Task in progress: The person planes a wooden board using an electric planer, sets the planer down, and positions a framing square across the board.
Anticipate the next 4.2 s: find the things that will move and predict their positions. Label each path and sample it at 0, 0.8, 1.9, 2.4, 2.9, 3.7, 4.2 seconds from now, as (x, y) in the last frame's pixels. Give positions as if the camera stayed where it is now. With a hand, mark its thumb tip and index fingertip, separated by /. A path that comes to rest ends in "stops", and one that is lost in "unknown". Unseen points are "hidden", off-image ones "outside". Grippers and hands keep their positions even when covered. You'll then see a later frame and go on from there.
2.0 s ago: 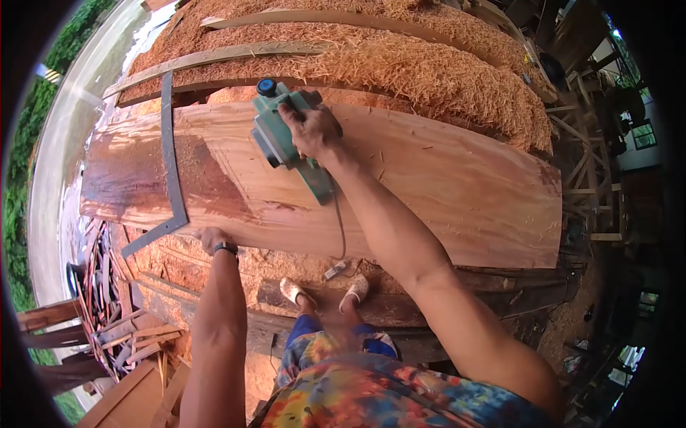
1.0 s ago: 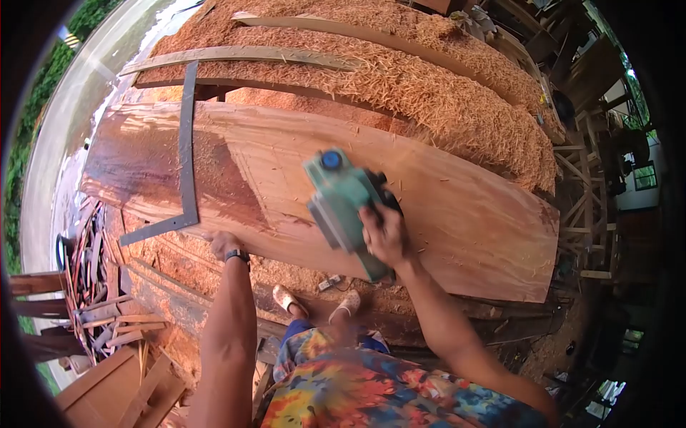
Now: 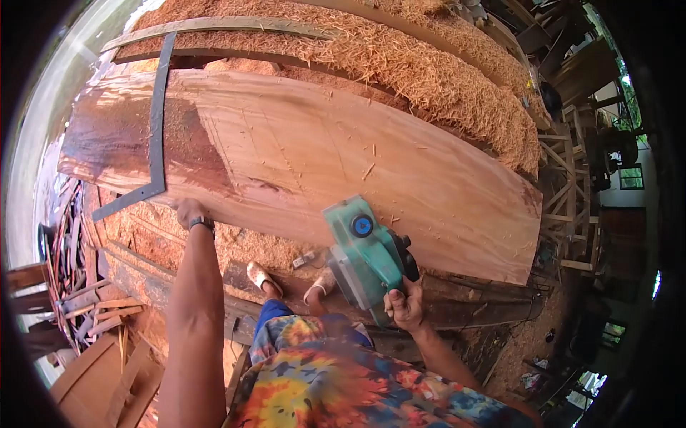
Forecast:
green electric planer: (370, 260) (309, 130) (307, 118) (348, 188) (349, 185) (382, 232) (353, 145)
right hand: (393, 288)/(388, 294) (313, 96)/(315, 118) (318, 92)/(319, 114) (368, 185)/(364, 200) (372, 189)/(366, 202) (407, 252)/(397, 255) (373, 136)/(368, 153)

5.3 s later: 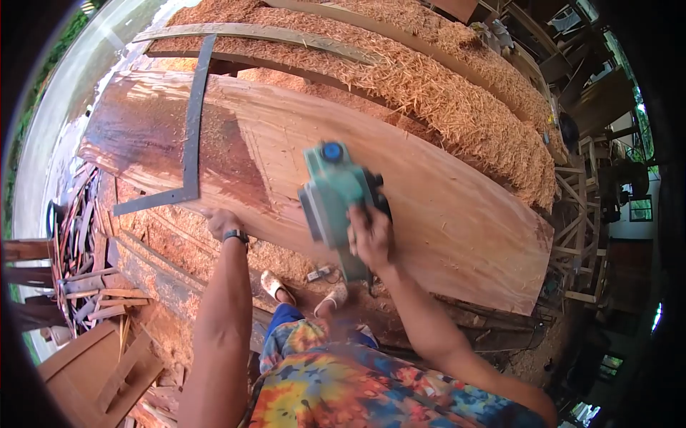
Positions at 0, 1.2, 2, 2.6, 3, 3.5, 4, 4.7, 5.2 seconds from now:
green electric planer: (343, 207) (342, 215) (361, 258) (318, 156) (314, 152) (371, 287) (323, 169) (381, 274) (362, 209)
right hand: (354, 205)/(349, 217) (359, 225)/(353, 233) (374, 276)/(371, 283) (324, 139)/(326, 156) (314, 122)/(316, 147) (387, 319)/(383, 319) (327, 154)/(324, 164) (393, 298)/(389, 297) (381, 212)/(374, 222)

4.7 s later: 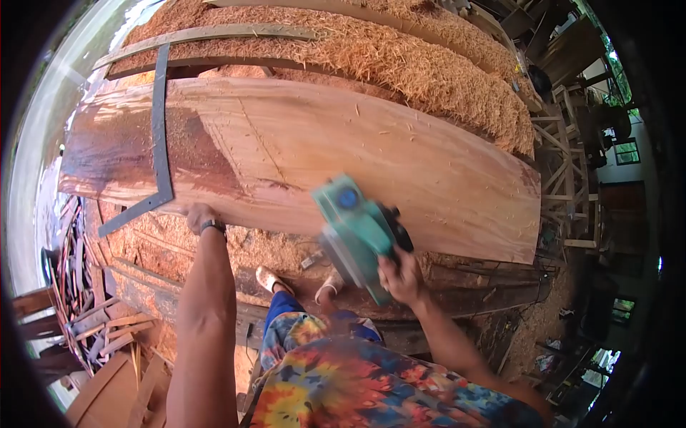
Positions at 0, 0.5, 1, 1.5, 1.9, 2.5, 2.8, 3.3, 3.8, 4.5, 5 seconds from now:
green electric planer: (362, 235) (329, 171) (291, 110) (383, 241) (330, 150) (321, 140) (390, 234) (304, 104) (373, 190) (345, 127) (343, 194)
right hand: (380, 258)/(377, 259) (348, 169)/(345, 183) (289, 85)/(296, 102) (407, 267)/(402, 268) (343, 145)/(339, 158) (331, 124)/(333, 141) (416, 257)/(408, 257) (314, 79)/(318, 100) (397, 193)/(390, 204) (365, 109)/(363, 128) (366, 190)/(360, 211)

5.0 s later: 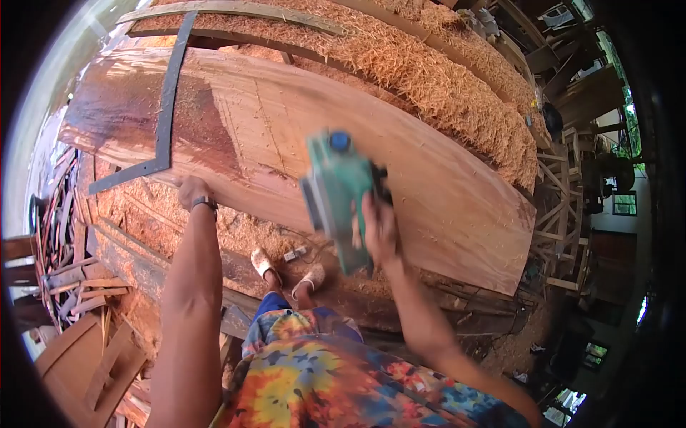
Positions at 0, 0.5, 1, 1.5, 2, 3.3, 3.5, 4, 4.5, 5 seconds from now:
green electric planer: (343, 195) (311, 190) (275, 93) (339, 235) (273, 84) (266, 77) (272, 87) (366, 259) (307, 116) (318, 161)
right hand: (367, 195)/(357, 214) (328, 200)/(321, 210) (275, 65)/(282, 85) (353, 265)/(353, 262) (269, 60)/(279, 77) (264, 50)/(271, 67) (273, 56)/(278, 81) (387, 290)/(384, 288) (319, 99)/(320, 114) (331, 151)/(331, 164)

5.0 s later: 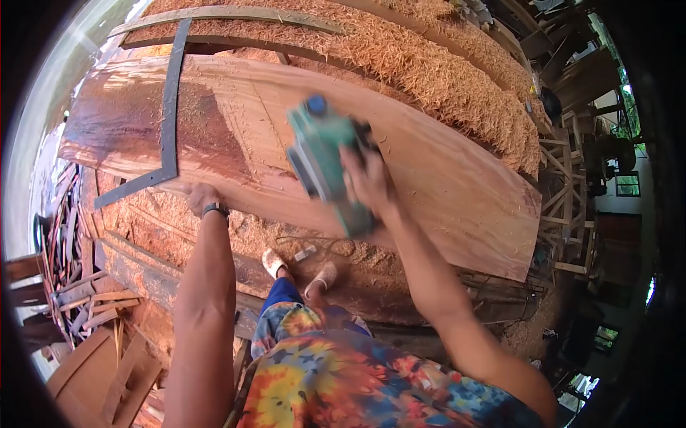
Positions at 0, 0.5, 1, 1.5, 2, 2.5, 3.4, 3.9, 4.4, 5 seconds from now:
green electric planer: (330, 160) (348, 196) (290, 79) (401, 256) (370, 135) (369, 155) (349, 141) (324, 141) (316, 130) (317, 111)
right hand: (343, 150)/(344, 163) (364, 211)/(363, 213) (284, 53)/(290, 68) (416, 281)/(410, 281) (384, 122)/(383, 135) (386, 140)/(380, 159) (362, 127)/(360, 144) (338, 134)/(336, 149) (329, 112)/(330, 134) (335, 90)/(333, 110)

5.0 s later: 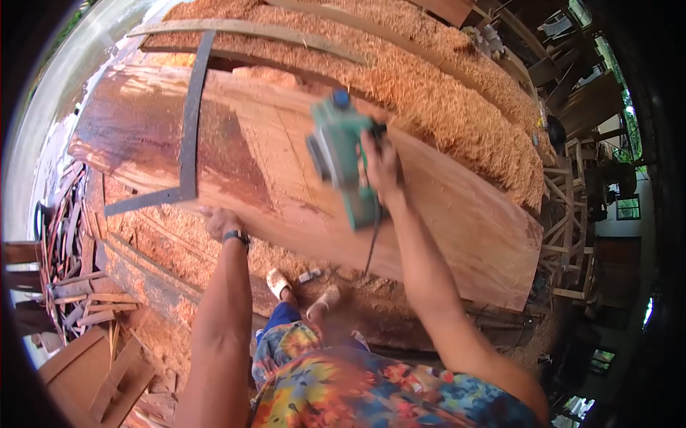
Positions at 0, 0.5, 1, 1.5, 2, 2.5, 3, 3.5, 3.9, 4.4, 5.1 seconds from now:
green electric planer: (345, 151) (375, 229) (386, 250) (340, 116) (417, 276) (397, 162) (446, 196) (478, 149) (482, 145) (483, 154) (483, 154)
left hand: (200, 203)/(221, 220) (200, 207)/(220, 222) (200, 207)/(221, 221) (199, 206)/(222, 224) (198, 206)/(220, 224) (198, 205)/(221, 223) (200, 205)/(221, 221) (200, 206)/(220, 225) (198, 205)/(217, 224) (199, 203)/(217, 220) (195, 158)/(170, 154)
right hand: (365, 132)/(360, 150) (403, 232)/(390, 243) (413, 272)/(400, 276) (349, 86)/(347, 110) (444, 297)/(429, 297) (421, 148)/(412, 158) (466, 191)/(465, 197) (493, 133)/(493, 141) (473, 147)/(497, 142) (345, 322)/(348, 312) (377, 364)/(374, 366)

